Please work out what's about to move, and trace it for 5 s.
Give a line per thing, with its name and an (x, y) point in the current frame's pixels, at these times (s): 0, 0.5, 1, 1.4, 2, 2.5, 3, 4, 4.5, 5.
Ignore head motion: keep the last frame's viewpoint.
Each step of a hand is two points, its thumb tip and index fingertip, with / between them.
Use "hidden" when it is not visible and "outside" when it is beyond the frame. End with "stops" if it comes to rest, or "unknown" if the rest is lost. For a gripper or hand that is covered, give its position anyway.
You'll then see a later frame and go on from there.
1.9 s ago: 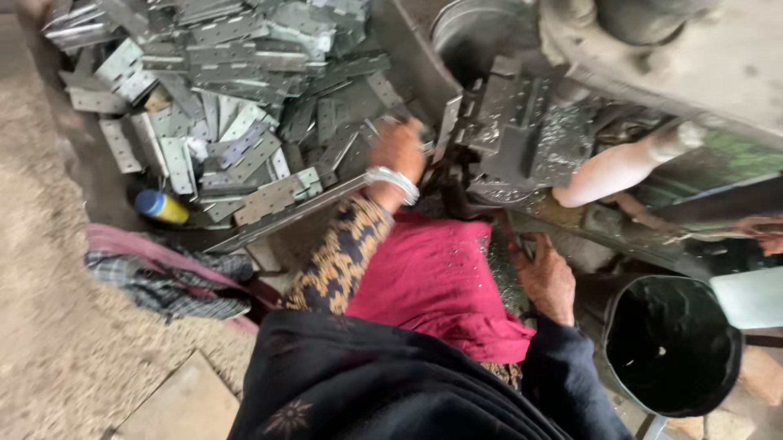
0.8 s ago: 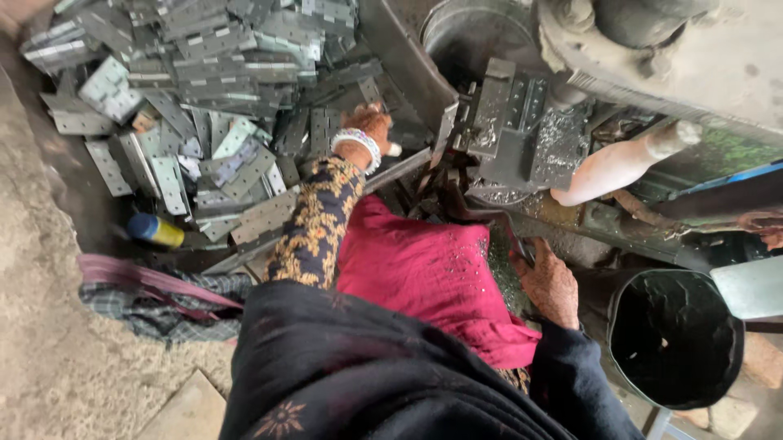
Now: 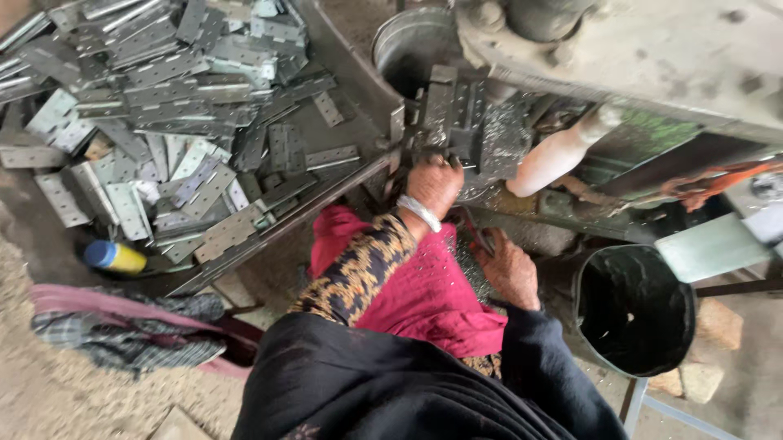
reddish bent metal lever: (475, 230) (475, 234) (471, 248) (471, 248) (479, 233) (480, 233) (483, 237) (474, 246) (477, 243) (482, 236)
small bunch of steel hinges: (448, 160) (467, 158) hidden hidden hidden hidden hidden hidden hidden hidden
left hand: (455, 161)/(449, 163) (468, 182)/(457, 176) (465, 159)/(460, 153) (465, 160)/(459, 145) (463, 142)/(459, 135) (446, 177)/(455, 157) (467, 167)/(466, 164) (469, 161)/(465, 154) (466, 153)/(463, 153) (464, 134)/(457, 116)
right hand: (475, 248)/(489, 232) (467, 243)/(487, 232) (480, 264)/(488, 261) (477, 259)/(488, 260) (482, 257)/(496, 259) (492, 232)/(509, 218) (471, 249)/(491, 245) (481, 258)/(489, 257) (483, 269)/(483, 261) (476, 253)/(495, 254)

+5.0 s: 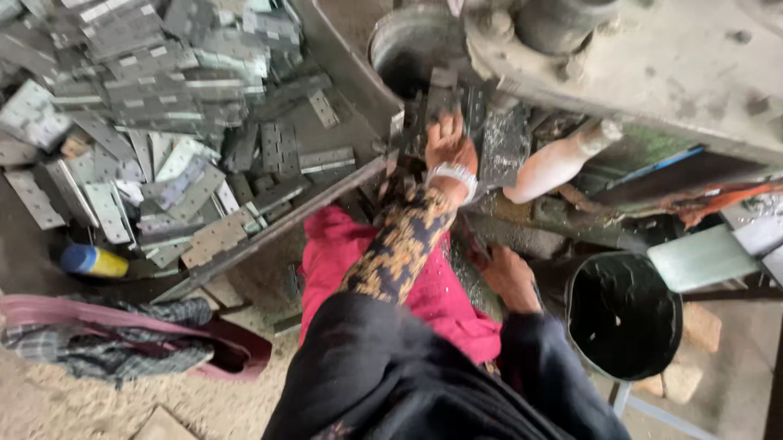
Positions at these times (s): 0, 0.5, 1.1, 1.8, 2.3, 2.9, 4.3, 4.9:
small stack of steel hinges: (323, 108) (323, 108) (323, 108) (363, 141) (390, 163) (449, 142) hidden hidden
left hand: (459, 138)/(453, 120) (455, 139)/(448, 122) (466, 138)/(460, 122) (317, 99)/(318, 99) (386, 157)/(385, 141) (461, 167)/(453, 166) (463, 134)/(457, 124) (492, 140)/(483, 139)
right hand: (468, 258)/(486, 258) (475, 248)/(494, 252) (465, 257)/(478, 259) (489, 260)/(503, 250) (476, 262)/(487, 254) (477, 259)/(488, 249) (475, 269)/(486, 260) (481, 232)/(491, 238)

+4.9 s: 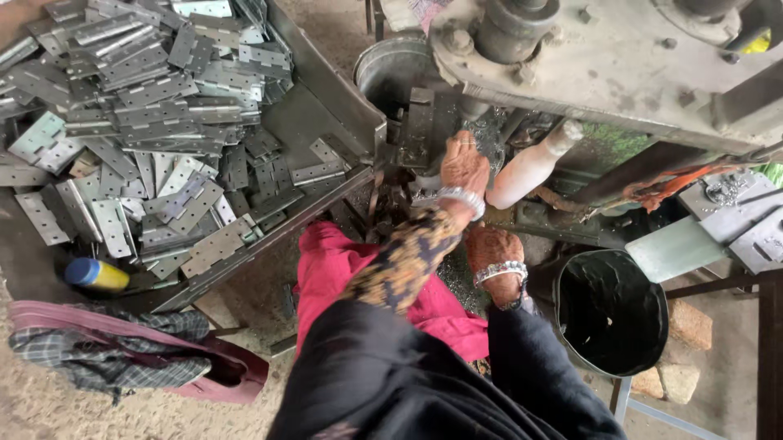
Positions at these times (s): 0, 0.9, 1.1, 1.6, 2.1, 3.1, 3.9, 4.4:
steel hinge with holes: (317, 174) (317, 174) (317, 174) (317, 174) (317, 174) (366, 164) hidden hidden
left hand: (473, 152)/(465, 152) (446, 172)/(441, 170) (446, 173)/(444, 167) (442, 168)/(437, 163) (443, 145)/(438, 137) (356, 157)/(360, 156) (446, 188)/(438, 189) (444, 179)/(441, 174)
right hand: (470, 238)/(480, 244) (467, 264)/(481, 258) (463, 272)/(479, 261) (462, 266)/(476, 263) (459, 271)/(476, 268) (462, 268)/(477, 259) (474, 230)/(481, 237) (468, 266)/(482, 262)

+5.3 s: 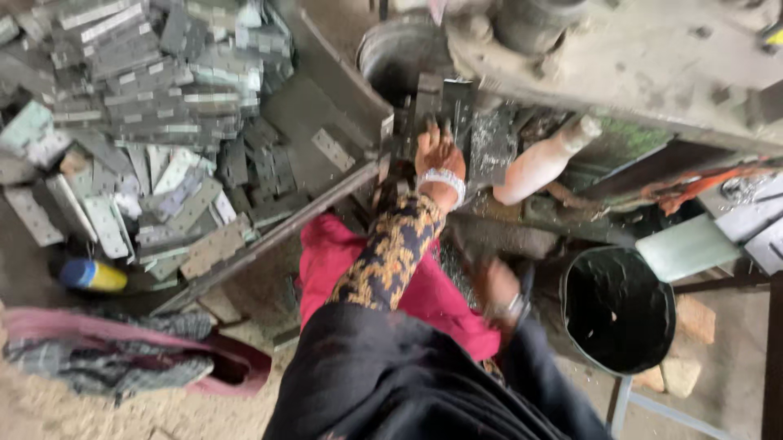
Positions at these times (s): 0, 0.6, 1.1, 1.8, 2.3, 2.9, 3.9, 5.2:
steel hinge with holes: (333, 150) (333, 150) (333, 150) (333, 150) (333, 150) (333, 150) (333, 150) (333, 170)
left hand: (448, 153)/(444, 140) (462, 147)/(446, 122) (475, 161)/(469, 148) (460, 169)/(447, 171) (455, 160)/(449, 161) (447, 170)/(443, 167) (449, 154)/(445, 149) (336, 186)/(344, 175)
right hand: (469, 264)/(480, 260) (464, 269)/(480, 268) (475, 228)/(483, 219) (471, 271)/(483, 267) (467, 270)/(483, 265) (465, 257)/(478, 255) (460, 255)/(478, 258) (470, 259)/(484, 248)

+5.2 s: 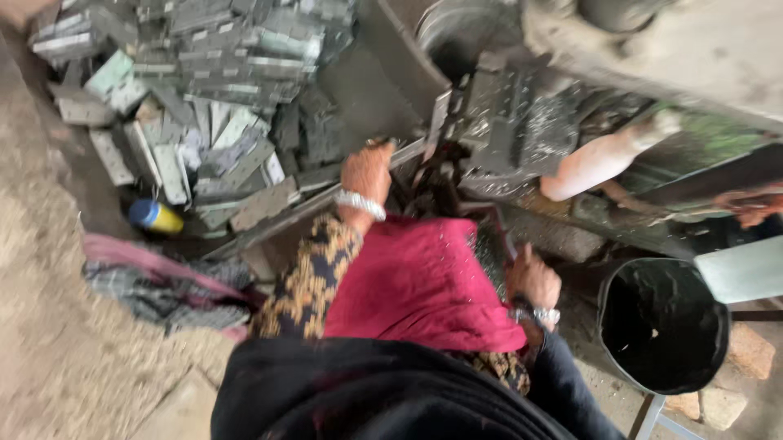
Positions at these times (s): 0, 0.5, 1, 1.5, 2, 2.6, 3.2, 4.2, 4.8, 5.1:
left hand: (383, 161)/(392, 151) (510, 161)/(498, 148) (506, 149)/(506, 118) (505, 141)/(499, 128) (511, 134)/(507, 121) (513, 122)/(510, 106) (510, 123)/(510, 107) (515, 154)/(504, 157) (507, 163)/(497, 147) (505, 161)/(498, 147)
right hand: (509, 252)/(525, 243) (517, 247)/(530, 222) (508, 254)/(521, 254) (501, 254)/(519, 255) (501, 258)/(519, 259) (508, 250)/(524, 255) (506, 248)/(518, 249) (531, 210)/(533, 223) (515, 256)/(529, 245) (500, 256)/(519, 256)

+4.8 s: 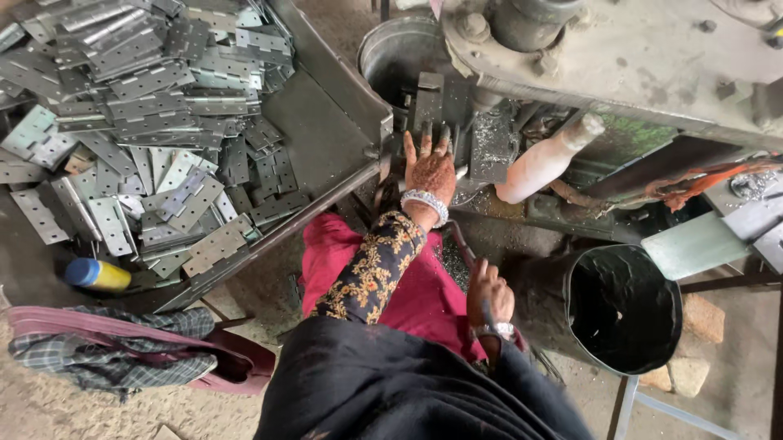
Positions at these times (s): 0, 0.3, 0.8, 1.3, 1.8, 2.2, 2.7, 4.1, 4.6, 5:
reddish bent metal lever: (462, 246) (471, 240) (466, 247) (464, 243) (465, 243) (466, 242) (463, 242) (466, 228) (467, 231) (467, 236)
small bunch of steel hinges: hidden hidden hidden hidden hidden hidden hidden (317, 160) (428, 157) (435, 150)
left hand: (457, 173)/(447, 159) (455, 171)/(447, 159) (454, 159)/(450, 152) (452, 155)/(450, 132) (453, 156)/(451, 138) (451, 151)/(452, 135) (444, 150)/(438, 133) (331, 152)/(324, 138) (412, 150)/(416, 134) (458, 178)/(445, 176)
right hand: (478, 261)/(490, 248) (464, 262)/(482, 260) (466, 261)/(482, 262) (460, 252)/(482, 256) (461, 254)/(478, 261) (467, 256)/(470, 252) (466, 260)/(483, 244) (481, 234)/(496, 213) (469, 244)/(486, 230) (461, 248)/(482, 242)

